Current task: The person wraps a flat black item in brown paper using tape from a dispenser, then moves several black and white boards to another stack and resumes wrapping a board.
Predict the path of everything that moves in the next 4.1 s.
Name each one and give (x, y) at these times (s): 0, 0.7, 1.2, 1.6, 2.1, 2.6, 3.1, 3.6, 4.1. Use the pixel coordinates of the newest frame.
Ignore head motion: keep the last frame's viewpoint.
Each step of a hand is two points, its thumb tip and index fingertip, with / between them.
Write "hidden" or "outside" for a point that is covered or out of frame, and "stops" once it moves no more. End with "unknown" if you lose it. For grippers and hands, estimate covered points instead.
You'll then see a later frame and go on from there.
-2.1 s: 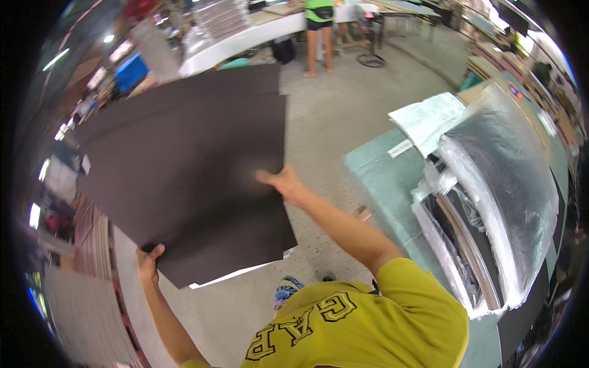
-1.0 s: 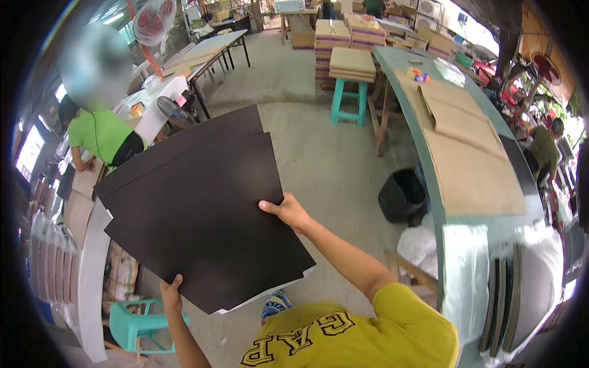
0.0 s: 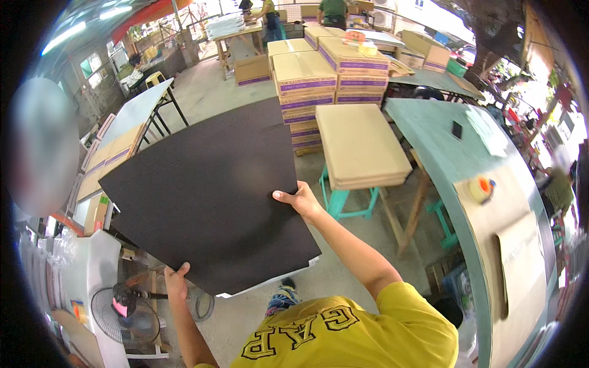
stack of black boards: (219, 198) (283, 25) (300, 35) (307, 56) (278, 56) (244, 56) (242, 40) (263, 31) (294, 25)
left hand: (189, 263)/(181, 250) (245, 29)/(241, 24) (270, 45)/(266, 41) (277, 67)/(277, 66) (249, 64)/(248, 65) (219, 65)/(219, 65) (220, 48)/(220, 49) (248, 31)/(249, 31) (287, 24)/(289, 24)
right hand: (274, 194)/(276, 188) (317, 13)/(322, 12) (313, 50)/(320, 51) (317, 69)/(323, 69) (290, 66)/(294, 69) (255, 63)/(262, 67) (252, 46)/(256, 48) (269, 37)/(274, 40) (313, 25)/(314, 27)

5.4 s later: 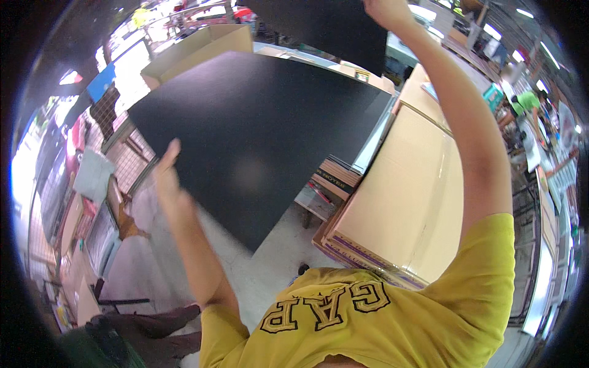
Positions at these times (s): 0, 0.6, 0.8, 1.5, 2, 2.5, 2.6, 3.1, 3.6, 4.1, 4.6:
bunch of white-topped boards: (322, 26) (320, 102) (347, 112) (347, 112) (347, 112) (347, 112) (347, 112) (347, 112) hidden hidden hidden
left hand: (180, 141)/(186, 138) (286, 145)/(289, 157) (283, 197)/(284, 205) (499, 338)/(498, 336) (518, 293)/(518, 292) (526, 223)/(525, 220) (521, 213)/(520, 210) (519, 149)/(517, 147) (485, 100)/(484, 100) (463, 66)/(462, 67) (424, 45)/(420, 41)
right hand: (362, 2)/(361, 2) (342, 172)/(340, 162) (347, 197)/(348, 184) (477, 367)/(482, 360) outside (514, 264)/(512, 265) (520, 235)/(519, 234) (507, 204)/(506, 206) (490, 122)/(489, 121) (471, 109)/(469, 110) (436, 51)/(434, 50)

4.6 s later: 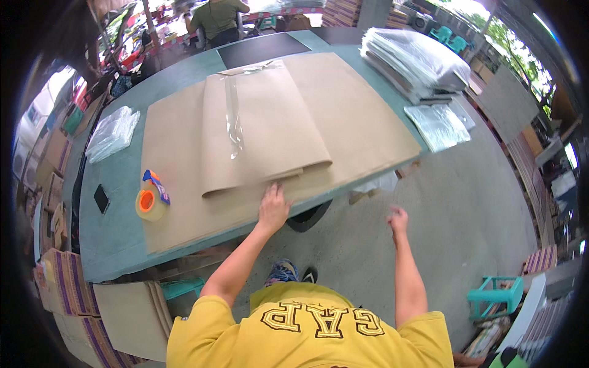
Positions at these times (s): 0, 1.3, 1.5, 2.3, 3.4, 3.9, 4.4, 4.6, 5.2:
brown paper-wrapped package: (258, 124) (257, 127) (256, 127) (251, 118) (245, 119) (251, 121) (251, 116) (253, 113) (248, 114)
left hand: (295, 203)/(284, 187) (308, 180)/(296, 175) (283, 179)/(270, 173) (205, 177)/(212, 176) (227, 188)/(221, 178) (221, 176)/(229, 182) (237, 187)/(243, 196) (225, 179)/(220, 188) (242, 161)/(248, 143)
right hand: (392, 221)/(391, 213) (275, 100)/(276, 88) (283, 105)/(282, 95) (291, 163)/(297, 149) (258, 173)/(263, 162) (331, 161)/(326, 170) (311, 170)/(311, 176) (322, 201)/(323, 205) (249, 96)/(255, 86)

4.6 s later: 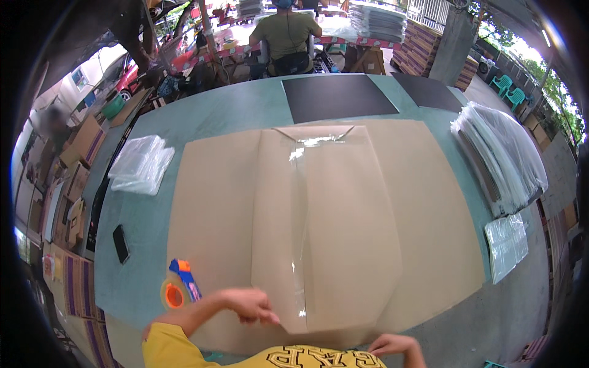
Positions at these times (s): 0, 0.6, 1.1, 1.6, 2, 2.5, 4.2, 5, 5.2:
brown paper-wrapped package: (324, 225) (316, 225) (320, 224) (319, 223) (319, 222) (321, 217) (310, 210) (327, 211) (323, 208)
blue and orange tape dispenser: (179, 286) (179, 286) (179, 286) (179, 286) (179, 286) (179, 286) (179, 286) (360, 271) (377, 266)
left hand: (274, 308)/(266, 312) (298, 286)/(309, 262) (360, 200)/(363, 182) (385, 276)/(394, 264) (300, 320)/(320, 305) (282, 309)/(295, 298) (289, 248)/(273, 245) (328, 271)/(341, 253) (341, 269)/(355, 254)
right hand: (373, 347)/(372, 346) (318, 179)/(327, 163) (311, 246)/(328, 224) (313, 300)/(339, 285) (325, 304)/(346, 283) (340, 300)/(352, 280) (335, 250)/(331, 252) (360, 242)/(346, 241) (370, 242)/(356, 244)

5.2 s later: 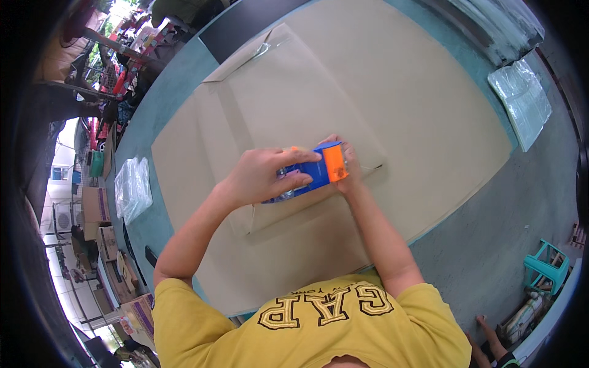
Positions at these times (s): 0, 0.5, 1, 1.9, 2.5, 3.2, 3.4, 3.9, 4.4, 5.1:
brown paper-wrapped package: (285, 120) (288, 125) (285, 124) (285, 124) (280, 123) (238, 154) (233, 172) (384, 160) (384, 165) (210, 317)
blue and orange tape dispenser: (308, 172) (237, 195) (236, 197) (190, 243) (192, 254) stops
left hand: (303, 184)/(312, 158) (247, 199)/(245, 179) (249, 196)/(248, 177) (196, 247)/(181, 232) (244, 198)/(231, 197) (138, 222)/(162, 210) (122, 324)/(151, 267) (311, 160)/(289, 146) (298, 161)/(298, 169) (214, 352)/(222, 345)
right hand: (341, 134)/(324, 143) (340, 130)/(333, 138) (319, 161)/(327, 124) (281, 164)/(293, 127) (342, 146)/(364, 121) (344, 190)/(351, 207) (310, 215)/(312, 219) (463, 161)/(446, 164) (434, 142)/(435, 149) (209, 265)/(219, 239)

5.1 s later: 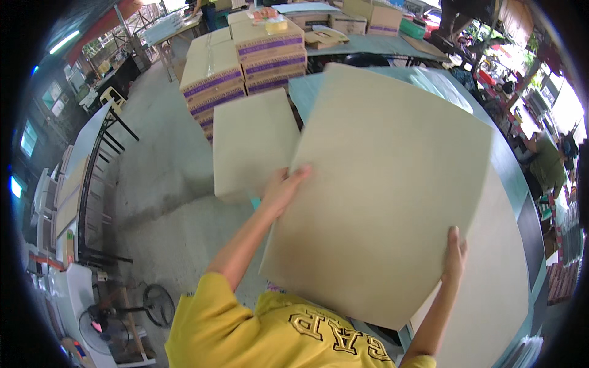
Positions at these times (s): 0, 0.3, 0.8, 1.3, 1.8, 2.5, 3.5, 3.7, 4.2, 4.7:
brown paper-wrapped package: (377, 193) (262, 117) (252, 135) (259, 142) (259, 142) (259, 142) (259, 142) (259, 142) hidden hidden
left hand: (305, 168)/(295, 172) (207, 123)/(208, 137) (223, 151)/(209, 158) (229, 166)/(225, 167) (367, 334)/(373, 324) outside outside outside outside (438, 361)/(437, 354)
right hand: (452, 230)/(452, 234) (318, 110)/(325, 115) (283, 169)/(292, 154) (305, 241)/(307, 239) outside unknown

